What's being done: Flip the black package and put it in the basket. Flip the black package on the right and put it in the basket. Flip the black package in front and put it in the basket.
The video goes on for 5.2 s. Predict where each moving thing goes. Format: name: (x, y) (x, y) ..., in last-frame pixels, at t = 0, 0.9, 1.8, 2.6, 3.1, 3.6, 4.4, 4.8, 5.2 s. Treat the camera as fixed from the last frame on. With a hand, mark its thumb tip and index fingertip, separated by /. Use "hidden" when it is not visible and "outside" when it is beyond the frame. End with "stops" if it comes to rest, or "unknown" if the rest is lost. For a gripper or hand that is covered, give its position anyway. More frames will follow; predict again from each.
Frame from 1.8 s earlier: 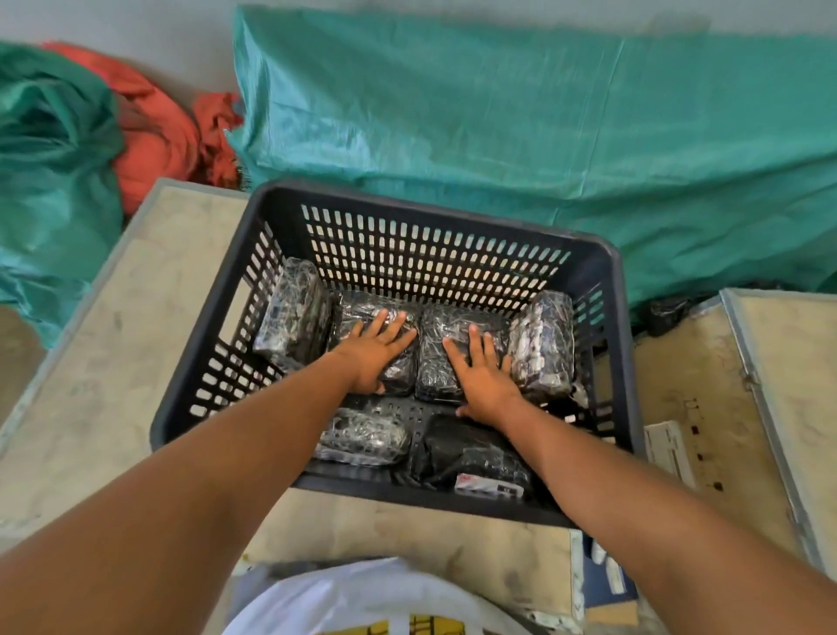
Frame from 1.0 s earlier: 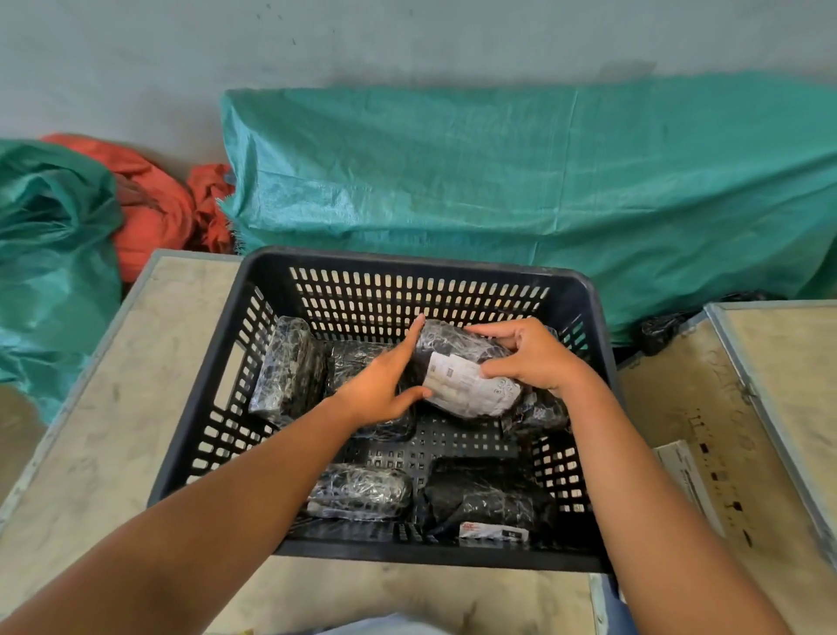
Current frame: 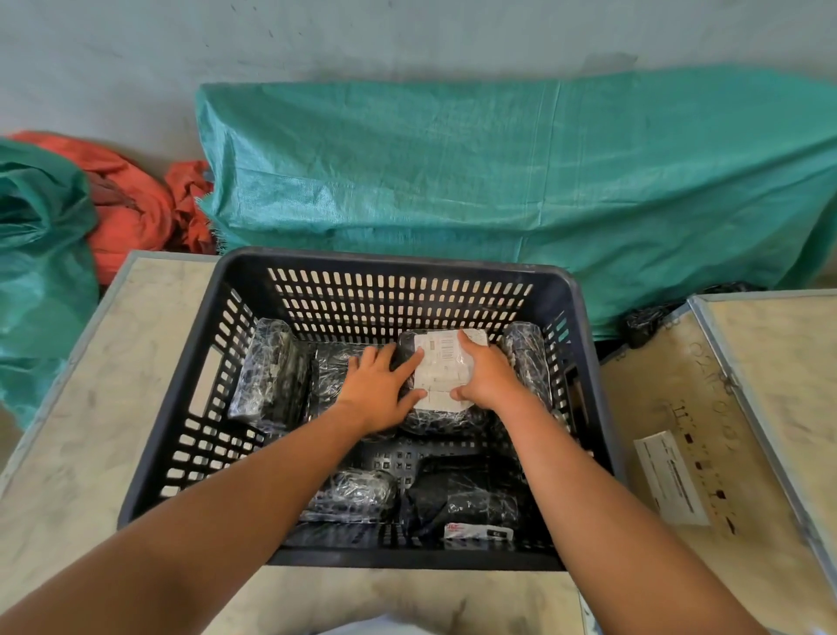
black wrapped package with white label: (443, 378) (449, 410) (449, 410) (449, 410) (449, 410) (449, 410) hidden hidden hidden
black wrapped package with white label: (527, 361) (517, 370) (509, 381) (464, 368) (454, 368) (449, 378) stops
large black package with red-printed label: (467, 504) (467, 504) (467, 504) (467, 504) (467, 504) (467, 504) (467, 504) (468, 479) (474, 471)
left hand: (423, 389)/(419, 345) (429, 423)/(417, 364) (440, 418)/(431, 351) (443, 362)/(460, 319) (432, 354)/(442, 317) (425, 366)/(432, 330) (432, 471)/(455, 447) (423, 513)/(453, 442) (444, 456)/(472, 416)
right hand: (450, 399)/(464, 330) (485, 374)/(507, 331) (491, 376)/(494, 340) (505, 336)/(515, 299) (471, 403)/(481, 331) (449, 412)/(479, 345) (504, 522)/(474, 477) (494, 468)/(478, 435) (510, 437)/(493, 416)

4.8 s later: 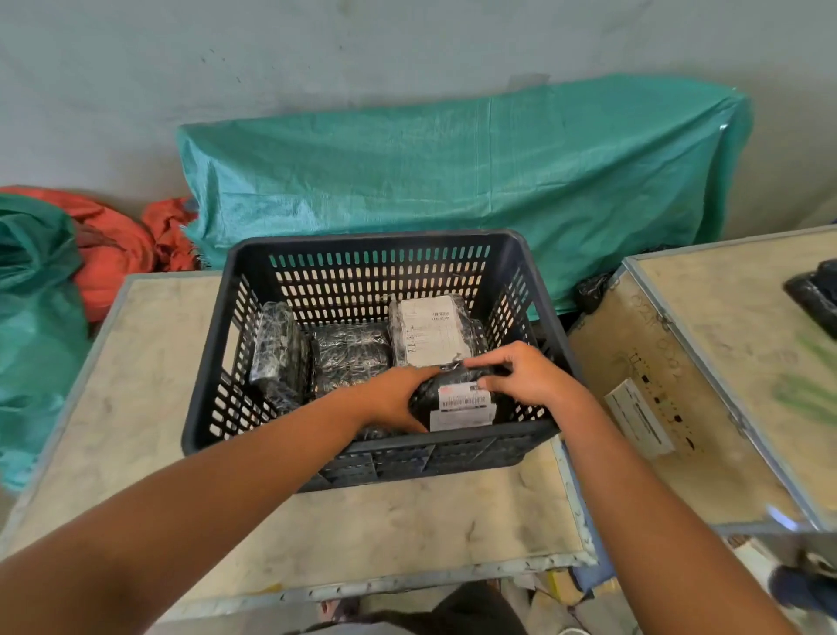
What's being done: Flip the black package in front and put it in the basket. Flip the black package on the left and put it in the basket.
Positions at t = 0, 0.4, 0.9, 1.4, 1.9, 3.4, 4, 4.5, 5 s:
large black package with red-printed label: (460, 398) (463, 383) (464, 314) (441, 325) stops
black wrapped package with white label: (351, 360) (351, 360) (351, 360) (351, 360) (351, 360) (344, 360) (334, 342) (365, 299) (341, 316)
left hand: (427, 432)/(444, 377) (438, 377)/(456, 343) (426, 283)/(423, 229) (436, 346)/(424, 276) (445, 343)/(409, 282) (239, 347)/(238, 309) (246, 339)/(235, 299) (321, 323)/(332, 295) (314, 330)/(323, 301)
right hand: (480, 386)/(463, 363) (488, 356)/(473, 340) (479, 333)/(495, 253) (453, 328)/(458, 265) (437, 333)/(452, 279) (361, 404)/(330, 349) (345, 331)/(323, 305) (380, 260)/(354, 235) (353, 328)/(358, 266)

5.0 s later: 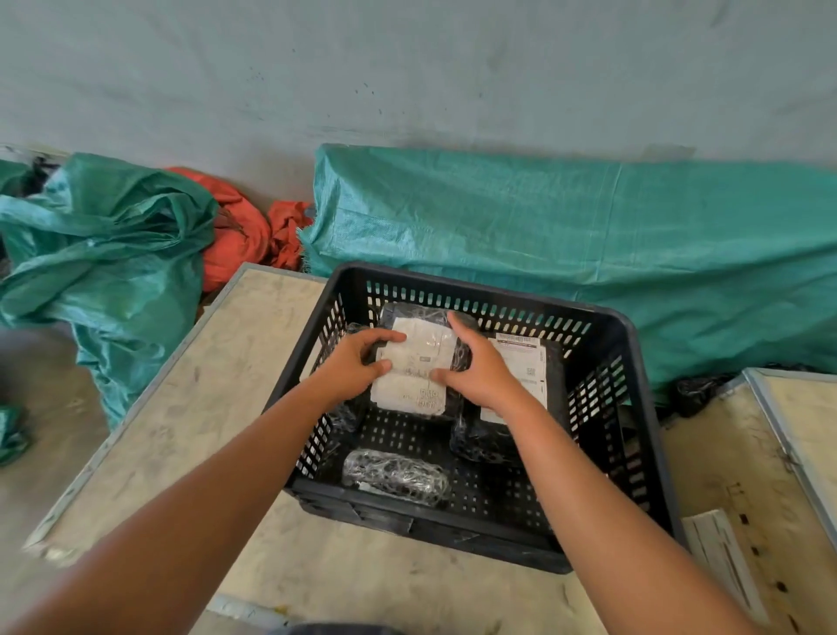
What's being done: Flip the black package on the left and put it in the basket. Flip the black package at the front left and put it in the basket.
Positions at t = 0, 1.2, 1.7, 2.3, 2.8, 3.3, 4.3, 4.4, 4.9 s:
black wrapped package with white label: (420, 363) (418, 388) (411, 392) (402, 416) stops
black wrapped package with white label: (347, 403) (347, 403) (347, 403) (336, 372) (348, 383) (397, 347) (412, 355) stops
left hand: (389, 365)/(405, 339) (405, 416)/(394, 357) (387, 338)/(392, 302) (315, 372)/(303, 318) (312, 369)/(303, 320) (374, 316)/(379, 291) (398, 385)/(398, 332) (398, 387)/(402, 333) (393, 421)/(396, 349)
right hand: (427, 375)/(447, 312) (432, 400)/(442, 357) (403, 378)/(408, 355) (325, 386)/(356, 341) (364, 386)/(378, 342) (449, 332)/(427, 290) (422, 390)/(459, 337) (425, 390)/(465, 339) (419, 424)/(452, 360)

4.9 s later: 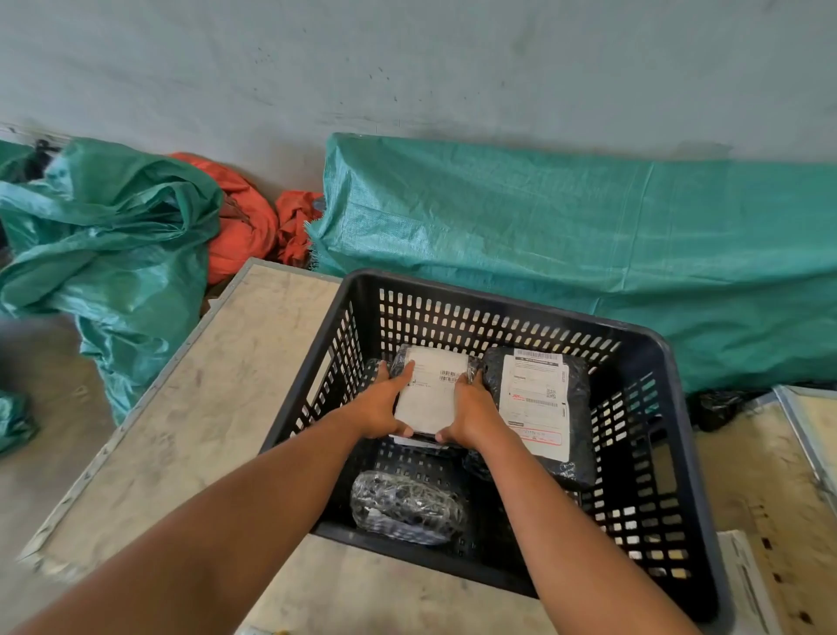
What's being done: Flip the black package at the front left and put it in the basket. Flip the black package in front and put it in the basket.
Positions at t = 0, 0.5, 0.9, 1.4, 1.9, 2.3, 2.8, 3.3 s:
black wrapped package with white label: (430, 390) (425, 411) (405, 475) stops
black wrapped package with white label: (407, 508) (407, 508) (407, 508) (412, 488) (448, 417) (444, 400) (441, 386) (443, 378)
left hand: (404, 438)/(408, 360) (408, 416)/(415, 343) (378, 494)/(409, 426) (388, 491)/(412, 455) (415, 425)/(443, 356) (414, 442)/(417, 335) (411, 422)/(409, 345) (409, 412)/(416, 354)
right hand: (432, 443)/(468, 373) (449, 426)/(461, 362) (450, 489)/(446, 454) (439, 512)/(417, 460) (486, 415)/(485, 389) (475, 372)/(475, 351) (440, 419)/(479, 347) (439, 429)/(486, 351)

